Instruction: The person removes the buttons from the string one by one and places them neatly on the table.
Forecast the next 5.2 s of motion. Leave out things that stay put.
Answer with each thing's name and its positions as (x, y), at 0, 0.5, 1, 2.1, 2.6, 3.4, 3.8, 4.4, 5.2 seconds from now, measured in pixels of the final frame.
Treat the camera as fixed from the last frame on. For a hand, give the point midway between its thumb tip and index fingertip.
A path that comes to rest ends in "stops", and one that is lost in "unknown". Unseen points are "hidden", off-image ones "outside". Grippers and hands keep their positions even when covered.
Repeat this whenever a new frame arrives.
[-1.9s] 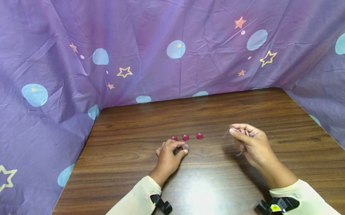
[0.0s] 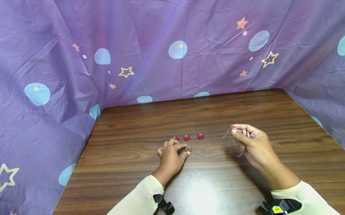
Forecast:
purple string with buttons: (244, 132) (245, 132) (244, 132) (242, 134) (239, 136) (236, 137) (235, 138) (235, 139) (234, 141)
gray button: hidden hidden hidden (229, 128) (226, 131) (223, 134) (221, 135) (221, 137) (219, 139)
left hand: (193, 148) (193, 148) (193, 149) (196, 144) (202, 140) (215, 135) (219, 135) (221, 137) (223, 140)
right hand: (236, 128) (237, 127) (236, 129) (232, 130) (230, 131) (227, 134) (227, 135) (227, 137) (226, 140)

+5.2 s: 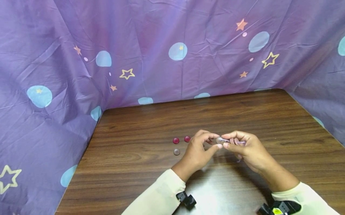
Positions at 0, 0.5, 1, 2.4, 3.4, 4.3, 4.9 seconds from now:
purple string with buttons: (234, 142) (235, 141) (235, 140) (240, 135) (241, 133) stops
gray button: (219, 140) (219, 140) (218, 140) (210, 141) (204, 144) stops
left hand: (224, 141) (224, 141) (223, 141) (215, 142) (208, 144) stops
right hand: (226, 141) (227, 139) (228, 139) (234, 135) stops

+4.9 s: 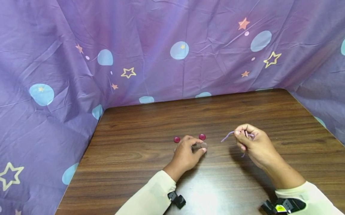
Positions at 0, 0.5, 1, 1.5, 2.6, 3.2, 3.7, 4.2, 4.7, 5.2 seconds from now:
purple string with buttons: (243, 133) (243, 133) (244, 132) (250, 131) (256, 131) (257, 129) (256, 127) (253, 127) (252, 127) (255, 129)
right hand: (238, 133) (238, 133) (239, 131) (244, 128) (249, 128) (250, 125) (255, 124) (254, 124) (253, 125) (249, 127)

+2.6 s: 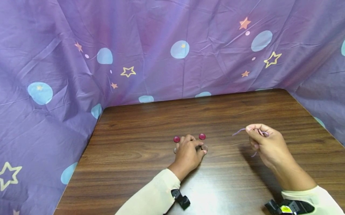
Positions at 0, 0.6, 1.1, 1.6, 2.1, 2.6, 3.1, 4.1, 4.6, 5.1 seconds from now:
purple string with buttons: (256, 131) (257, 129) (256, 127) (253, 127) (252, 127) (255, 129) (255, 131) (249, 136) (242, 138) (235, 146)
light pink button: hidden hidden hidden hidden hidden hidden (246, 127) (237, 132) (231, 137) (223, 146)
right hand: (249, 128) (250, 125) (255, 124) (255, 124) (253, 125) (250, 127) (248, 128) (242, 133) (236, 137) (229, 146)

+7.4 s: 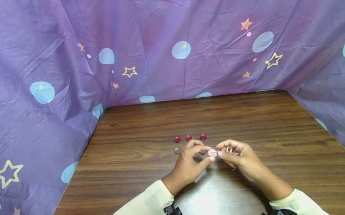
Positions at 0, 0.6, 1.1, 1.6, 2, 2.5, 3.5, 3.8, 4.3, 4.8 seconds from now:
purple string with buttons: (227, 152) (229, 151) (230, 148) (231, 147) (231, 147) (233, 145) (235, 144) (234, 144) (235, 143) (237, 140)
light pink button: (212, 153) (209, 153) (202, 154) (197, 153) (189, 151) (183, 152) (179, 155) (178, 155) (177, 156) (178, 158)
left hand: (216, 153) (213, 154) (206, 153) (202, 153) (194, 151) (188, 152) (184, 153) (183, 154) (183, 156) (183, 158)
right hand: (221, 151) (222, 151) (224, 148) (225, 147) (225, 146) (227, 145) (228, 144) (227, 144) (228, 142) (233, 138)

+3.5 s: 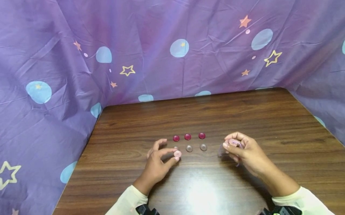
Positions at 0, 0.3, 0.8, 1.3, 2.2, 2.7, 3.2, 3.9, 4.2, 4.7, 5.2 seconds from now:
right hand: (227, 143) (226, 143) (226, 141) (232, 137) (232, 138) (233, 138) (233, 138) (231, 139) stops

